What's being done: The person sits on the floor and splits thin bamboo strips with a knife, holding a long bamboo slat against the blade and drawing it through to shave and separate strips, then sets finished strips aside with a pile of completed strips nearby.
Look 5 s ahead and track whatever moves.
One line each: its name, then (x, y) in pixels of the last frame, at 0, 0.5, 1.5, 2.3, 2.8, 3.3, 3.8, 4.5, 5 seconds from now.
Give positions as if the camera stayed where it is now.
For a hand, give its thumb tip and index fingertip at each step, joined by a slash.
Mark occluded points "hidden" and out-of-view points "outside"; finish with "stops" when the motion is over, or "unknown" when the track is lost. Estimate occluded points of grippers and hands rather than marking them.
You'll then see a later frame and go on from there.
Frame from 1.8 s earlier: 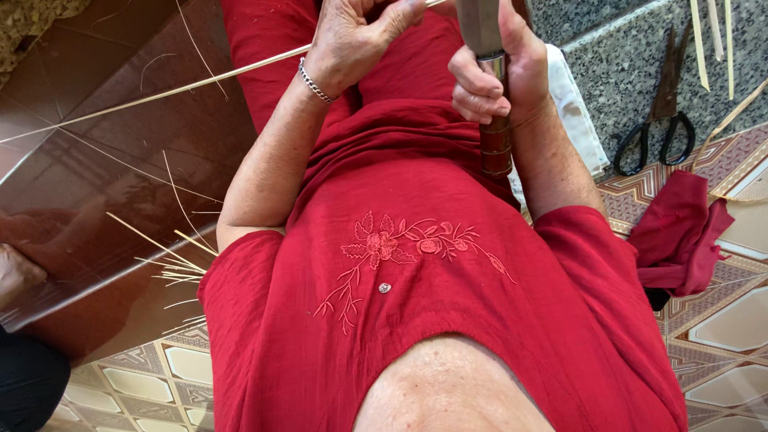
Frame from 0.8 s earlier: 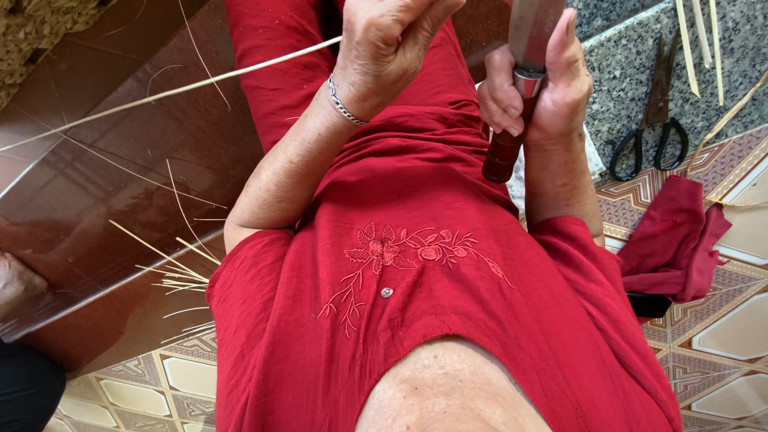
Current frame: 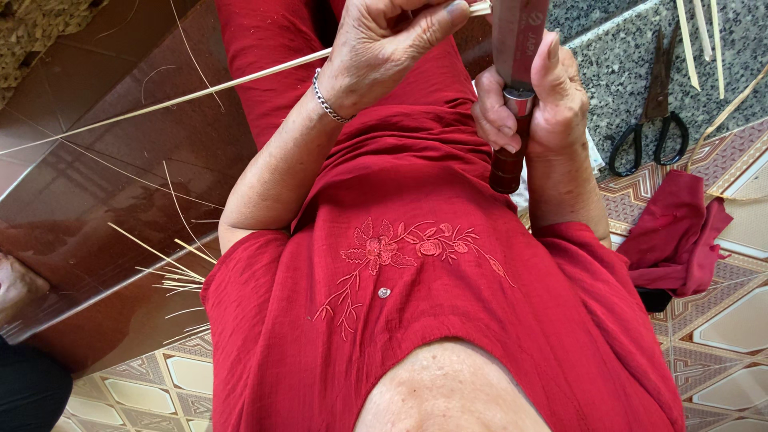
wooden-handled knife: (517, 89) (511, 88) (496, 93) (488, 90) (502, 87) (497, 87) (490, 78) (484, 86) (472, 83)
long bamboo strip: (240, 80) (237, 81) (238, 81) (237, 86) (239, 84) (240, 83) (247, 95) (256, 90) (259, 96)
left hand: (453, 16)/(458, 12) (453, 14)/(460, 10) (458, 22)/(456, 14) (453, 20)/(453, 6) (438, 29)/(442, 17) (440, 33)/(437, 30) (443, 32)/(444, 29) (426, 50)/(419, 52) (428, 42)/(429, 40)
right hand: (565, 38)/(483, 36) (554, 37)/(479, 29) (536, 51)/(473, 26) (530, 41)/(471, 23) (550, 27)/(465, 20) (541, 27)/(447, 28) (535, 18)/(451, 22) (524, 33)/(434, 44) (514, 25)/(436, 32)

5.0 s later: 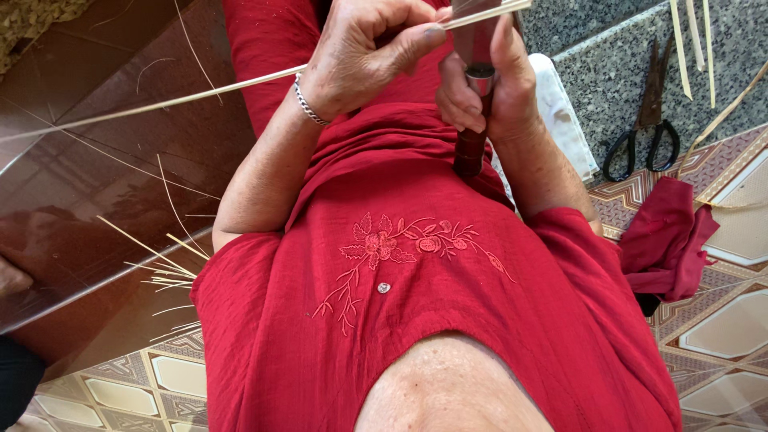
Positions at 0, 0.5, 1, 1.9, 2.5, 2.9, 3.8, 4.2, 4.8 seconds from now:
wooden-handled knife: (480, 74) (483, 80) (459, 79) (472, 78) (476, 76) (476, 75) (610, 40) (567, 49) (497, 79)
long bamboo strip: (264, 79) (272, 85) (271, 83) (289, 72) (296, 67) (297, 75) (250, 59) (256, 61) (305, 61)
left hand: (438, 31)/(438, 29) (420, 45)/(414, 47) (428, 38)/(421, 43) (420, 49)/(416, 48) (420, 42)/(411, 43) (426, 45)/(412, 49) (397, 12)/(390, 10) (402, 14)/(394, 12) (430, 36)/(424, 36)
right hand: (525, 17)/(445, 23) (521, 27)/(429, 33) (497, 30)/(430, 34) (509, 36)/(428, 40) (510, 29)/(424, 30) (516, 31)/(429, 44) outside/(608, 55) (633, 1)/outside (527, 27)/(443, 25)

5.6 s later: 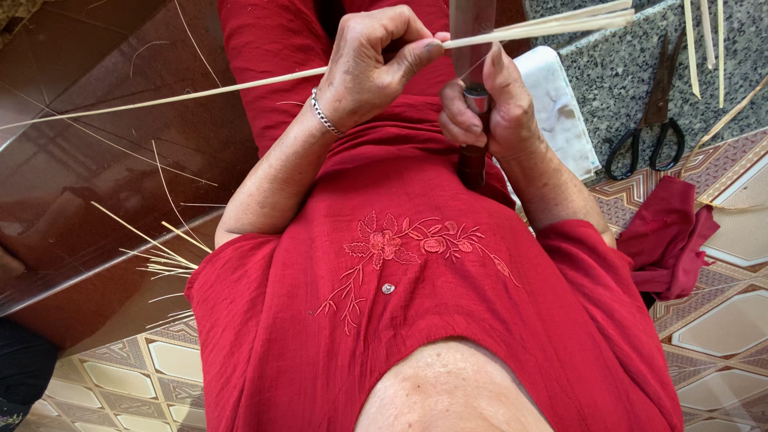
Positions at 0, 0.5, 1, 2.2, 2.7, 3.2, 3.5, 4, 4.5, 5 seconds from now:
wooden-handled knife: (475, 86) (484, 95) (472, 102) (454, 109) (453, 119) (443, 115) (467, 105) (451, 109) (468, 101) (448, 112)
long bamboo strip: (314, 72) (306, 78) (317, 84) (422, 77) (389, 94) (408, 88) (370, 88) (409, 87) (369, 83) (415, 92)
left hand: (441, 44)/(427, 46) (420, 57)/(410, 62) (432, 67)/(422, 67) (403, 82)/(398, 81) (372, 97)/(369, 100) (389, 93)/(387, 90) (338, 96)/(339, 100) (401, 89)/(396, 90) (340, 82)/(339, 82) (406, 93)/(399, 91)
right hand: (508, 45)/(444, 43) (517, 52)/(426, 47) (500, 67)/(434, 56) (487, 72)/(424, 70) (486, 81)/(412, 75) (473, 84)/(414, 73) (498, 75)/(425, 58) (476, 79)/(407, 71) (507, 68)/(433, 54) (480, 86)/(411, 80)

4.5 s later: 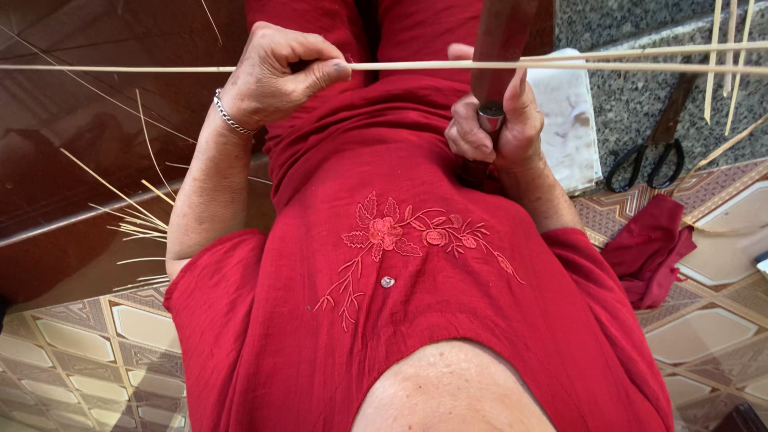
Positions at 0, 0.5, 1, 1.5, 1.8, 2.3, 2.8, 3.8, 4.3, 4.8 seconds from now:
wooden-handled knife: (490, 101) (469, 112) (496, 99) (460, 104) (482, 88) (455, 91) (459, 55) (488, 9) outside (477, 10)
long bamboo strip: (384, 66) (436, 84) (390, 69) (438, 76) (381, 65) (392, 76) (401, 58) outside (356, 9) outside
left hand: (352, 62)/(351, 60) (426, 85)/(419, 81) (361, 71)/(357, 71) (423, 79)/(414, 79) (345, 73)/(346, 71) (379, 82)/(373, 86) (367, 67)/(368, 70) outside (345, 16)/(341, 23) outside
right hand: (537, 71)/(458, 44) (509, 88)/(432, 70) (544, 68)/(460, 45) (490, 79)/(423, 61) (522, 48)/(447, 37) (480, 50)/(407, 53) (496, 32)/(429, 27) outside outside outside

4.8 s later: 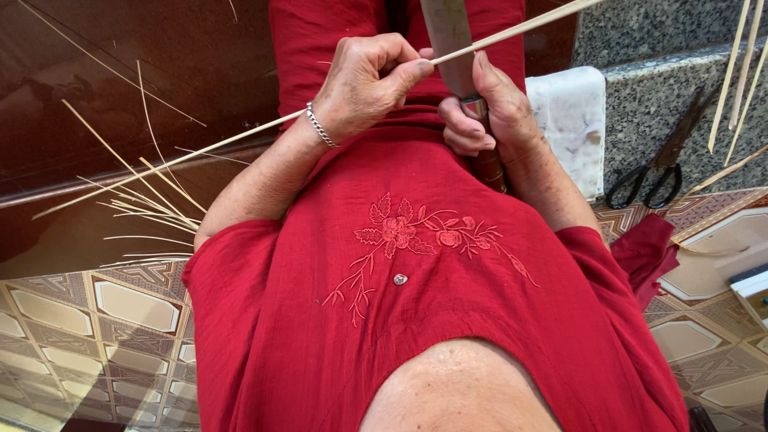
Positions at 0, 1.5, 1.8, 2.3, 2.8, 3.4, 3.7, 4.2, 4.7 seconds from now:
wooden-handled knife: (468, 94) (498, 76) (461, 87) (489, 71) (438, 98) outside outside hidden outside
long bamboo strip: (434, 61) (378, 70) (413, 59) (367, 71) (404, 74) outside outside outside outside
left hand: (423, 64)/(415, 72) (368, 72)/(362, 80) (403, 58)/(393, 70) (360, 73)/(356, 81) (393, 79)/(386, 88) outside outside (256, 9)/outside outside
right hand: (490, 53)/(430, 54) (523, 26)/(450, 24) (476, 43)/(414, 52) (514, 22)/(445, 22) (447, 53)/(393, 69) outside outside unknown

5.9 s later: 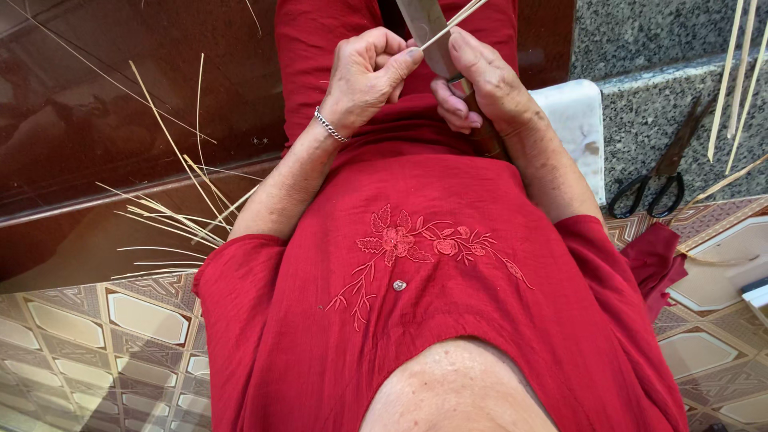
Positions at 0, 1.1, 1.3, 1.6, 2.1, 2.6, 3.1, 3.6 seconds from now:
wooden-handled knife: (451, 74) (484, 63) (481, 67) (467, 68) (471, 70) (475, 61) (481, 56) (480, 53)
long bamboo strip: (425, 46) (398, 59) (398, 60) (413, 41) (418, 42) (399, 44) (332, 82) (333, 78)
left hand: (415, 52)/(409, 62) (390, 68)/(386, 76) (392, 65)/(389, 73) (415, 47)/(409, 43) (421, 45)/(411, 43) (425, 33)/(412, 22) (425, 20)/(422, 10) (424, 12)/(421, 5)
right hand: (462, 36)/(422, 45) (503, 11)/(440, 23) (498, 15)/(439, 21) (479, 20)/(429, 19) (483, 19)/(428, 35) (492, 8)/(455, 21) (501, 2)/(459, 6) outside/(463, 15)

